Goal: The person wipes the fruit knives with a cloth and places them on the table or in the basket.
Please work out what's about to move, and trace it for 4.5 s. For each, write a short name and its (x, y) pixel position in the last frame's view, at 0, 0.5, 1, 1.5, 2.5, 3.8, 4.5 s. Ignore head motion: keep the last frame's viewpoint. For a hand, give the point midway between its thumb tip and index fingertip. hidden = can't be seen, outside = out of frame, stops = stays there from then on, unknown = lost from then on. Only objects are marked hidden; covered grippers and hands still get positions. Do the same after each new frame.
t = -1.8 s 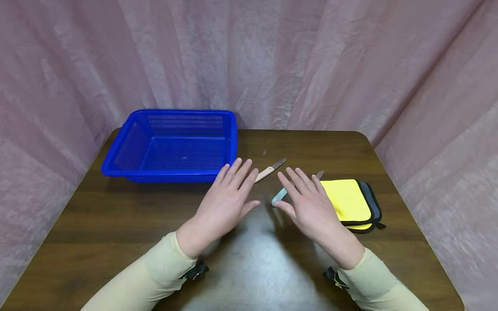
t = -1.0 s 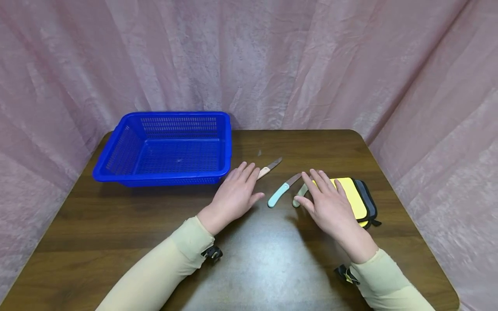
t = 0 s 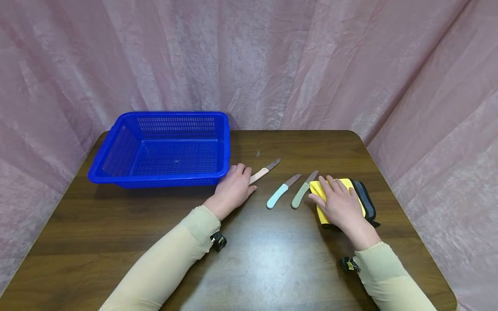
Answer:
cream-handled fruit knife: (264, 171) (264, 172) (267, 175) (274, 175) (256, 170) (247, 169) (244, 168)
yellow and gray cloth: (348, 198) (348, 198) (347, 199) (341, 199) (327, 206) (286, 194) (264, 189)
left hand: (250, 181) (249, 181) (247, 178) (250, 177) (232, 177) (223, 177) (222, 175)
right hand: (312, 186) (313, 187) (317, 188) (319, 188) (318, 187) (276, 169) (255, 164)

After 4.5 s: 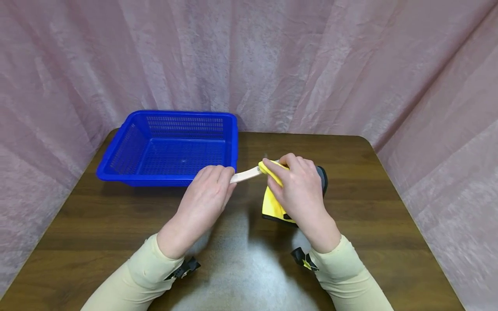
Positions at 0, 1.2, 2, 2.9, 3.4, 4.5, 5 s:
yellow and gray cloth: (277, 196) (285, 193) (292, 189) (274, 188) (276, 189) (291, 183) (297, 183)
right hand: (265, 167) (277, 163) (286, 157) (265, 162) (264, 163) (283, 154) (291, 153)

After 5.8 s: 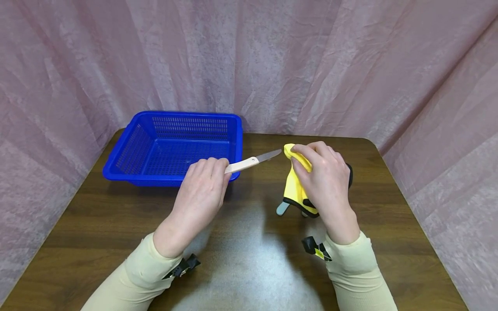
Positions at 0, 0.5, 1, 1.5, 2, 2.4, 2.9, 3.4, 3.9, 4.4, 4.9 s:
yellow and gray cloth: (297, 183) (295, 183) (294, 184) (295, 185) (290, 186) (289, 187) (290, 187) (288, 188) (285, 191) (278, 194) (279, 194)
right hand: (292, 154) (289, 155) (287, 156) (287, 156) (281, 159) (280, 159) (280, 160) (278, 160) (272, 163) (264, 168) (266, 167)

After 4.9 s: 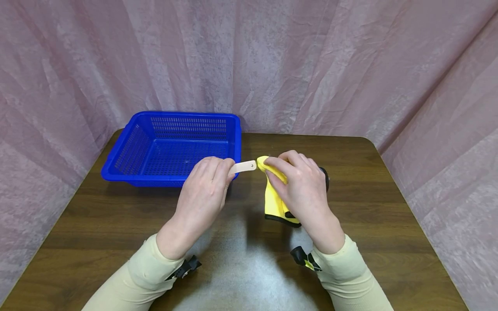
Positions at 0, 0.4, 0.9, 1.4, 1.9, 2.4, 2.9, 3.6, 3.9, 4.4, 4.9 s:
yellow and gray cloth: (278, 194) (281, 193) (284, 191) (290, 190) (284, 191) (275, 197) (277, 196) (280, 195) (283, 193) (288, 191) (292, 191)
right hand: (265, 167) (270, 165) (273, 163) (281, 162) (275, 163) (261, 170) (264, 169) (269, 166) (274, 165) (279, 163) (284, 162)

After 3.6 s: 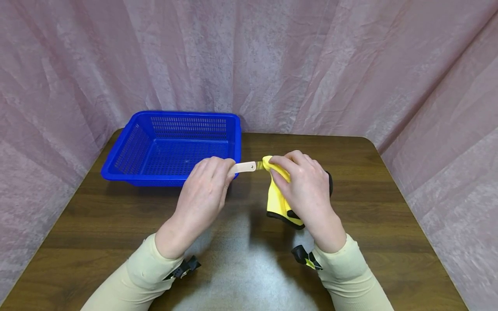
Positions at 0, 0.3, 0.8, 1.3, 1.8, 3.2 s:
cream-handled fruit knife: (251, 167) (250, 165) (248, 163) (247, 161) (238, 156) (211, 143)
yellow and gray cloth: (280, 194) (283, 193) (288, 190) (292, 191) stops
left hand: (232, 168) (230, 167) (228, 164) (226, 164) (217, 160) (194, 150)
right hand: (269, 166) (274, 164) (279, 162) (284, 162) stops

